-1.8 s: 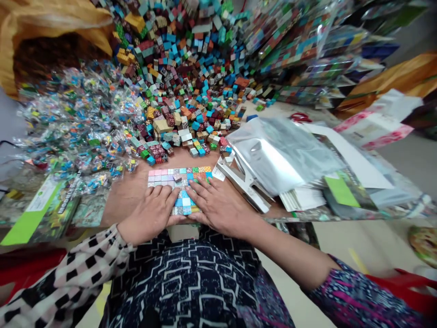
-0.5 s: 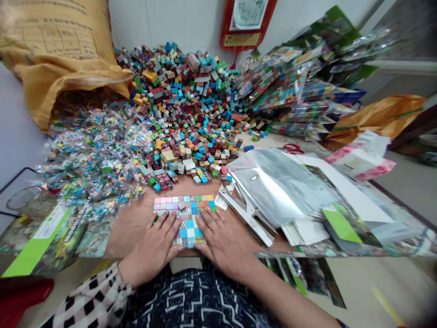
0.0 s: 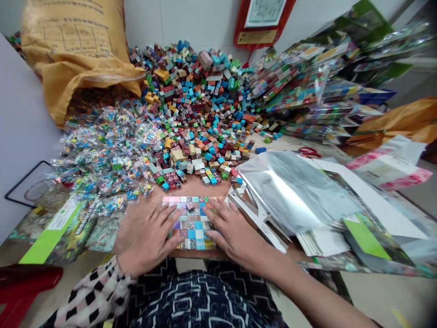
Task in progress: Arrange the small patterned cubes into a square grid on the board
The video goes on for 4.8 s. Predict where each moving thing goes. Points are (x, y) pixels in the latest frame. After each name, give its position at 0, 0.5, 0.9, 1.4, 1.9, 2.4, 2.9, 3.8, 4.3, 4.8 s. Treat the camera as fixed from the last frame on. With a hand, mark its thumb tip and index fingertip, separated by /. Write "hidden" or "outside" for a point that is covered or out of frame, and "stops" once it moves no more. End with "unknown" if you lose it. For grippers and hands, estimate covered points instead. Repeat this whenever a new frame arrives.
maroon and pink block of cubes: hidden (173, 178) (169, 180) (167, 199) (164, 207) (164, 206) (167, 209) stops
teal, pink and green cube cluster: hidden hidden hidden hidden hidden hidden (154, 168) (151, 191) (149, 195) (147, 196)
left hand: (181, 236)/(183, 211) (154, 187)/(156, 175) (157, 188)/(158, 175) (156, 198)/(159, 188) (158, 209)/(160, 198) (159, 210)/(159, 197) (158, 202)/(156, 190) (150, 187)/(150, 182) (149, 191)/(146, 189) (143, 190)/(146, 188)
right hand: (207, 232)/(201, 210) (177, 184)/(166, 171) (174, 182)/(163, 174) (173, 208)/(171, 197) (165, 216)/(162, 202) (168, 204)/(167, 200) (156, 175)/(156, 167) (191, 208)/(188, 207) (175, 208)/(173, 198) (175, 208)/(169, 199)

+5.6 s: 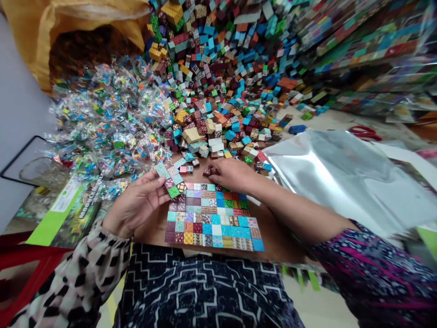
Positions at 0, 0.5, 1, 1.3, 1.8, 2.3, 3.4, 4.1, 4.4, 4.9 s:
teal, pink and green cube cluster: (171, 179) (192, 187) (198, 193) (194, 196) stops
short pink and blue cube strip: (186, 169) (186, 169) (186, 169) (186, 169) (186, 169) (185, 169) (174, 182) (179, 183) stops
left hand: (168, 177)/(166, 174) (189, 182)/(193, 172) (173, 195)/(176, 180) (175, 199)/(178, 183) (177, 200)/(178, 183) (170, 179)/(173, 169) (167, 185)/(172, 175) (170, 189)/(175, 179) (170, 190)/(174, 180) (172, 172)/(177, 164)
right hand: (210, 174)/(210, 174) (194, 205)/(186, 174) (198, 209)/(196, 185) (195, 206)/(194, 192) (194, 209)/(196, 194) (188, 170)/(191, 171) (175, 181)/(180, 184) (178, 233)/(182, 188) (177, 230)/(180, 190) (179, 227)/(181, 188)

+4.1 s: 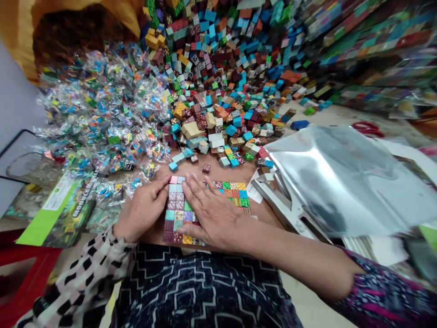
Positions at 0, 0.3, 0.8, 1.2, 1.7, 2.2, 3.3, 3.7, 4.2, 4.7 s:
blue and pale teal cube strip: (178, 159) (178, 159) (178, 159) (179, 156) (181, 155) (182, 153) (190, 155) (211, 183) (209, 194) (208, 194)
left hand: (167, 187)/(172, 176) (167, 188)/(172, 177) (170, 168)/(175, 160) (175, 162)/(181, 158) (183, 157)/(179, 156) (186, 155)/(182, 153) (188, 157)/(188, 151) (197, 174)/(198, 156) (185, 207)/(183, 183) (184, 207)/(183, 180)
right hand: (176, 232)/(180, 185) (175, 229)/(178, 188) (177, 226)/(180, 185) (228, 165)/(226, 155) (210, 148)/(213, 134) (213, 141)/(212, 132) (188, 156)/(188, 147) (210, 172)/(213, 170) (204, 192)/(204, 189) (210, 202)/(205, 186)

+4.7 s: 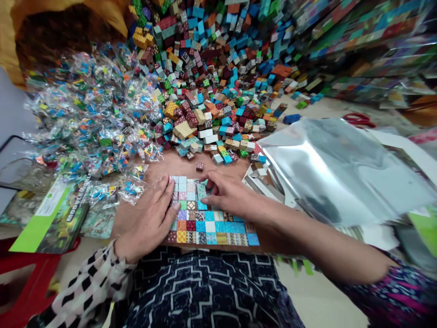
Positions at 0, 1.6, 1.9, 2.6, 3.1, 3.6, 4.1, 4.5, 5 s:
maroon patterned cube: (200, 167) (200, 167) (200, 167) (209, 164) stops
right hand: (204, 200)/(199, 185) (203, 176)/(203, 176) unknown

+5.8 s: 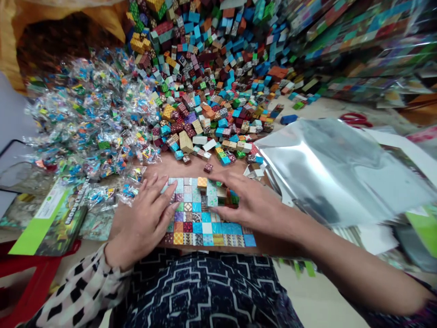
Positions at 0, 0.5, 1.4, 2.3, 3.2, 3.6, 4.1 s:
pale teal speckled cube strip: (212, 196) (207, 206) (207, 212) (212, 197) (206, 198) stops
orange patterned cube: (202, 182) (194, 193) (200, 188) (205, 181) stops
left hand: (175, 205)/(178, 184) (189, 196)/(194, 186) (200, 192)/(204, 183) (186, 194)/(190, 180) (188, 201)/(190, 184) (188, 202)/(190, 184) (187, 193)/(188, 176)
right hand: (212, 208)/(204, 178) (211, 223)/(197, 191) (215, 228)/(200, 187) (215, 210)/(205, 186) (210, 184)/(204, 182) (207, 211)/(201, 179) (207, 180)/(202, 163)

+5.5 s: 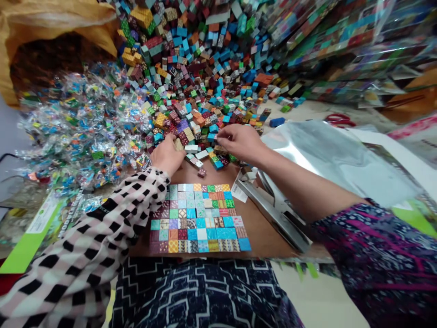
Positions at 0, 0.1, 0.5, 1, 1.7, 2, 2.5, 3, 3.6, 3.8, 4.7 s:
beige striped block of cubes: (179, 145) (179, 145) (176, 144) (175, 147) (181, 165) (193, 169) (229, 178) (232, 182) (227, 186) (218, 188) (210, 191)
left hand: (182, 151)/(176, 139) (182, 151)/(175, 139) (180, 149)/(175, 140) (174, 152)/(169, 136) (180, 169)/(184, 160) (194, 174)/(199, 163) (206, 185)/(206, 186) (206, 205)/(205, 203) (203, 202)/(196, 202) (187, 207)/(180, 207) (194, 194)/(202, 187)
right hand: (219, 139)/(216, 140) (213, 144)/(209, 145) (183, 134)/(181, 136) (183, 137)/(181, 130) (196, 166)/(183, 158) (204, 174)/(192, 162) (238, 184)/(227, 170) (239, 188)/(228, 172) (237, 194)/(220, 181) (223, 196)/(221, 189) (219, 204)/(215, 199)

